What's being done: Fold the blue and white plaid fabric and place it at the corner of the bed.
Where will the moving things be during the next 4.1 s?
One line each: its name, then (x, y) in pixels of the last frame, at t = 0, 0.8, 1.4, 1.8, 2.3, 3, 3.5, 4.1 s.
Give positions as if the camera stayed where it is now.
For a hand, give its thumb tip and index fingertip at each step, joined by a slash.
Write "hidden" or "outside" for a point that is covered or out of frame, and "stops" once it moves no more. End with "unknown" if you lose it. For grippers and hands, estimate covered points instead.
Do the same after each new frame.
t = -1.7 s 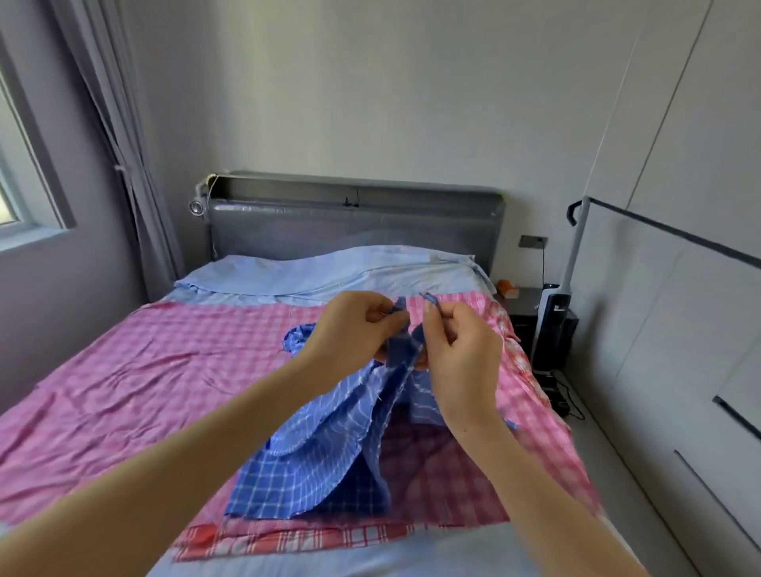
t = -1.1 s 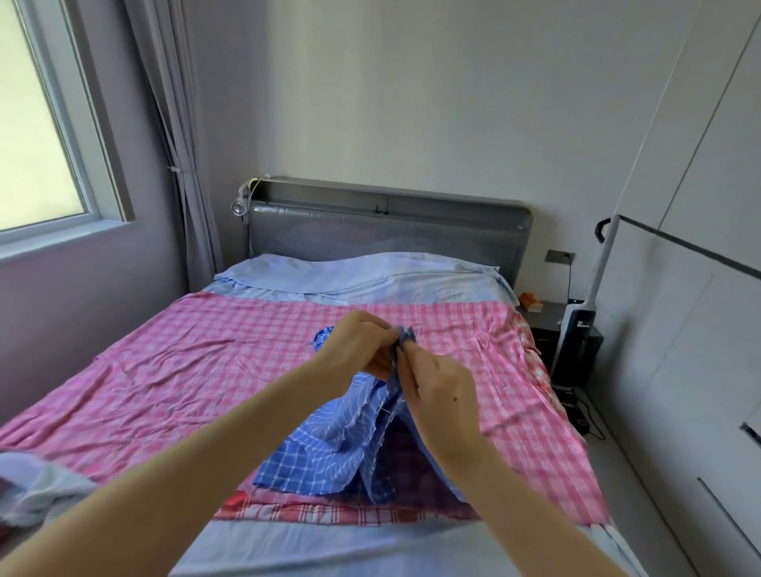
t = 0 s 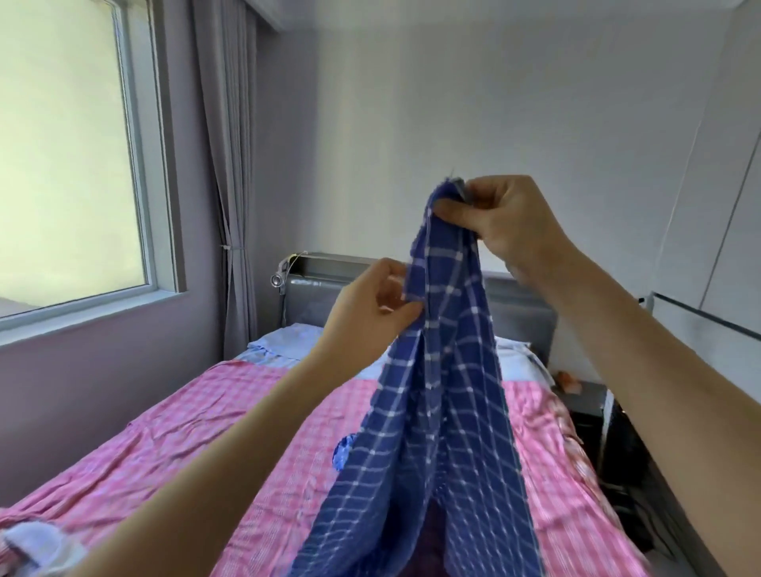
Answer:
blue and white plaid fabric: (438, 428) (445, 448) (467, 531) outside (397, 533) (391, 470) (415, 494) (316, 496)
left hand: (418, 303)/(414, 283) (424, 427)/(407, 454) (425, 423)/(410, 412) (454, 457)/(440, 440) (356, 468)/(349, 472) (383, 532)/(378, 521) (309, 543)/(309, 553) (172, 355)/(181, 346)
right hand: (432, 204)/(441, 217) (472, 226)/(480, 239) (570, 400)/(588, 414) (427, 483)/(441, 473) (400, 377)/(415, 382) (387, 287)/(405, 290) (462, 296)/(476, 308) (484, 407)/(491, 421)

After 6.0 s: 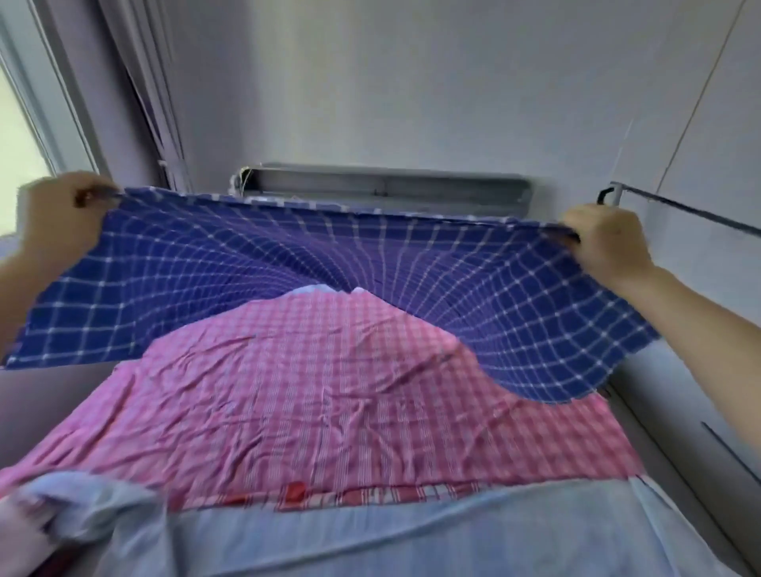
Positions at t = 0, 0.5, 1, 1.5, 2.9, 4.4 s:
blue and white plaid fabric: (357, 256) (393, 488) (379, 563) (400, 503) (505, 568) (471, 415)
right hand: (546, 229)/(565, 237) outside outside outside outside (523, 422)/(526, 430)

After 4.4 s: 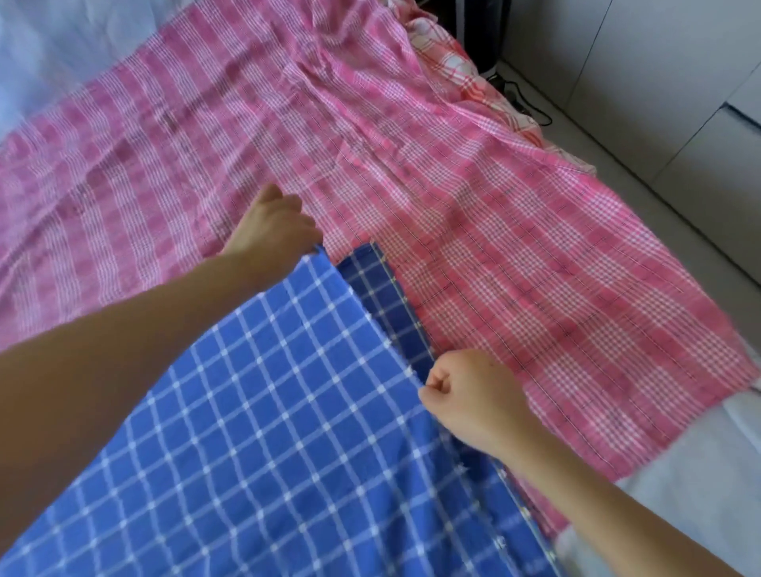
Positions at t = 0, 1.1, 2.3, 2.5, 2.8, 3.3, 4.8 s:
blue and white plaid fabric: (274, 452) (310, 528) outside outside outside hidden hidden
left hand: (319, 245)/(319, 247) (367, 268)/(353, 282) outside outside unknown
right hand: (426, 378)/(441, 397) (532, 469)/(548, 494) outside outside outside unknown

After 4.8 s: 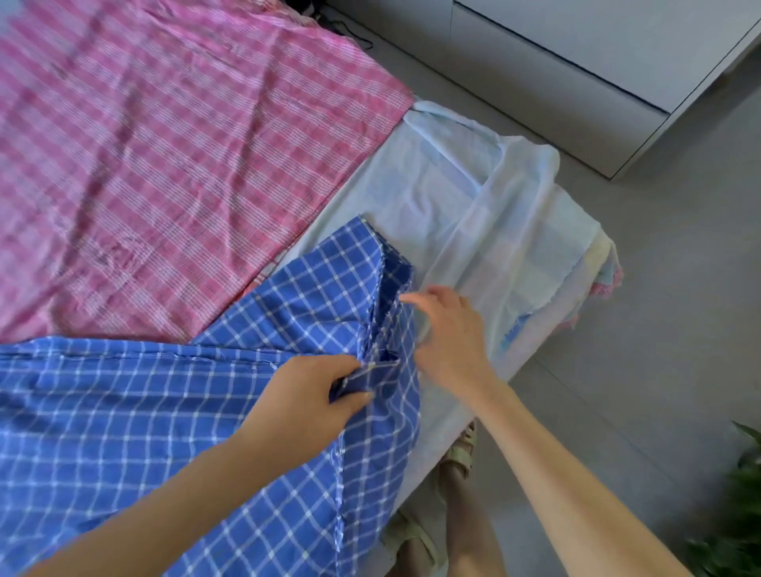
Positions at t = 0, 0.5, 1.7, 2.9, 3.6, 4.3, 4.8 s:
blue and white plaid fabric: (208, 428) (129, 467) hidden hidden hidden outside outside
left hand: (373, 379)/(349, 389) (180, 308)/(153, 329) unknown
right hand: (421, 343)/(400, 294) (354, 292)/(358, 276) unknown

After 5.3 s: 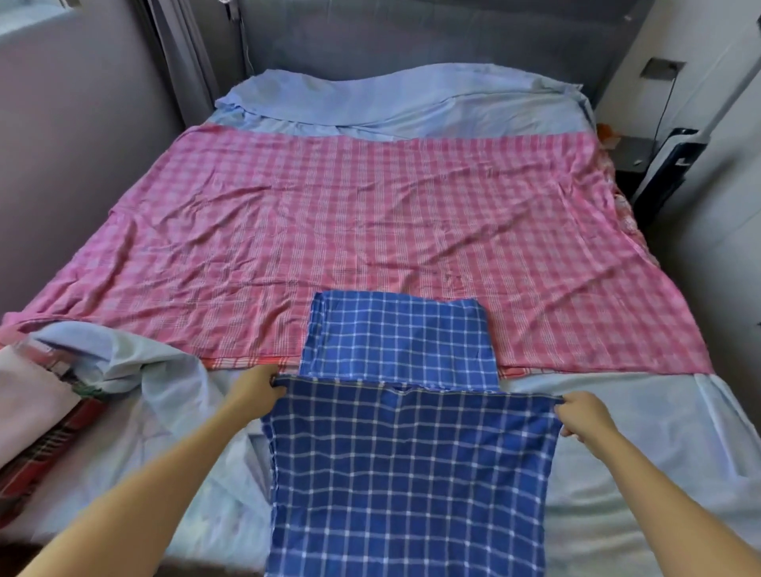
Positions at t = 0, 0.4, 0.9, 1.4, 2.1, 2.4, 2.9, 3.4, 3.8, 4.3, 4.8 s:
blue and white plaid fabric: (404, 446) (395, 387) (396, 372) (398, 352) (396, 371) (395, 383) (394, 411) (397, 378) (395, 390) (394, 394) (398, 350)
left hand: (283, 387)/(276, 389) (300, 321)/(304, 324) (342, 294)/(341, 285) (327, 271)/(324, 275) (316, 296)/(312, 301) (317, 299)/(309, 302) (322, 388)/(315, 383) (308, 280)/(306, 279) (307, 315)/(293, 310) (308, 466)/(296, 479) (299, 348)/(305, 344)
right hand: (564, 418)/(561, 423) (497, 339)/(492, 331) (459, 307)/(449, 295) (469, 297)/(480, 299) (476, 305)/(472, 300) (471, 304)/(473, 297) (459, 377)/(475, 387) (488, 290)/(489, 290) (472, 321)/(483, 309) (495, 483)/(502, 491) (506, 362)/(507, 360)

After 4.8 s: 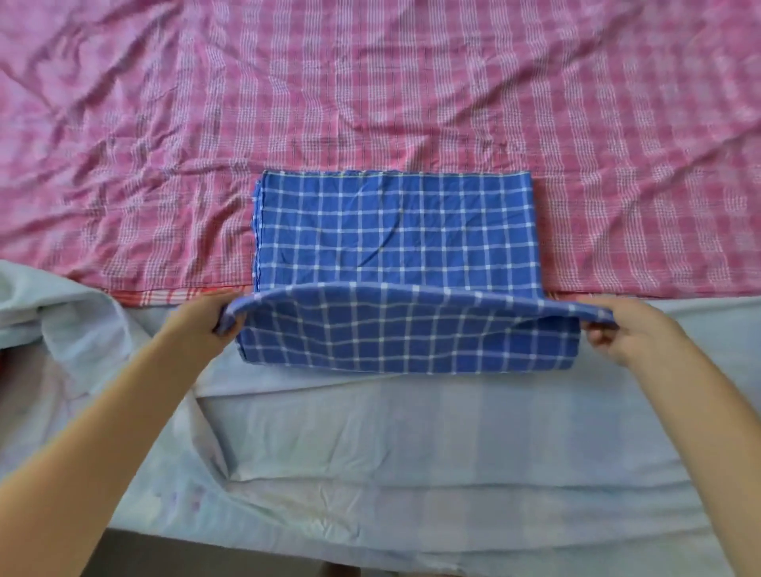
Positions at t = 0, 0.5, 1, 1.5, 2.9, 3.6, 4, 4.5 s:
blue and white plaid fabric: (402, 280) (398, 250) (397, 249) (379, 415) (339, 412) (249, 397) (259, 422) (250, 458)
left hand: (239, 292)/(242, 289) (246, 179)/(252, 194) (275, 261)/(263, 278) (227, 431)/(204, 449) (327, 338)/(319, 354) (190, 444)/(181, 440) (172, 480)/(176, 506) (140, 504)/(160, 513)
right hand: (578, 308)/(584, 308) (539, 176)/(530, 178) (517, 275)/(520, 276) (513, 483)/(515, 468) (386, 409)/(402, 391) (245, 412)/(273, 377) (277, 428)/(301, 415) (301, 436)/(310, 436)

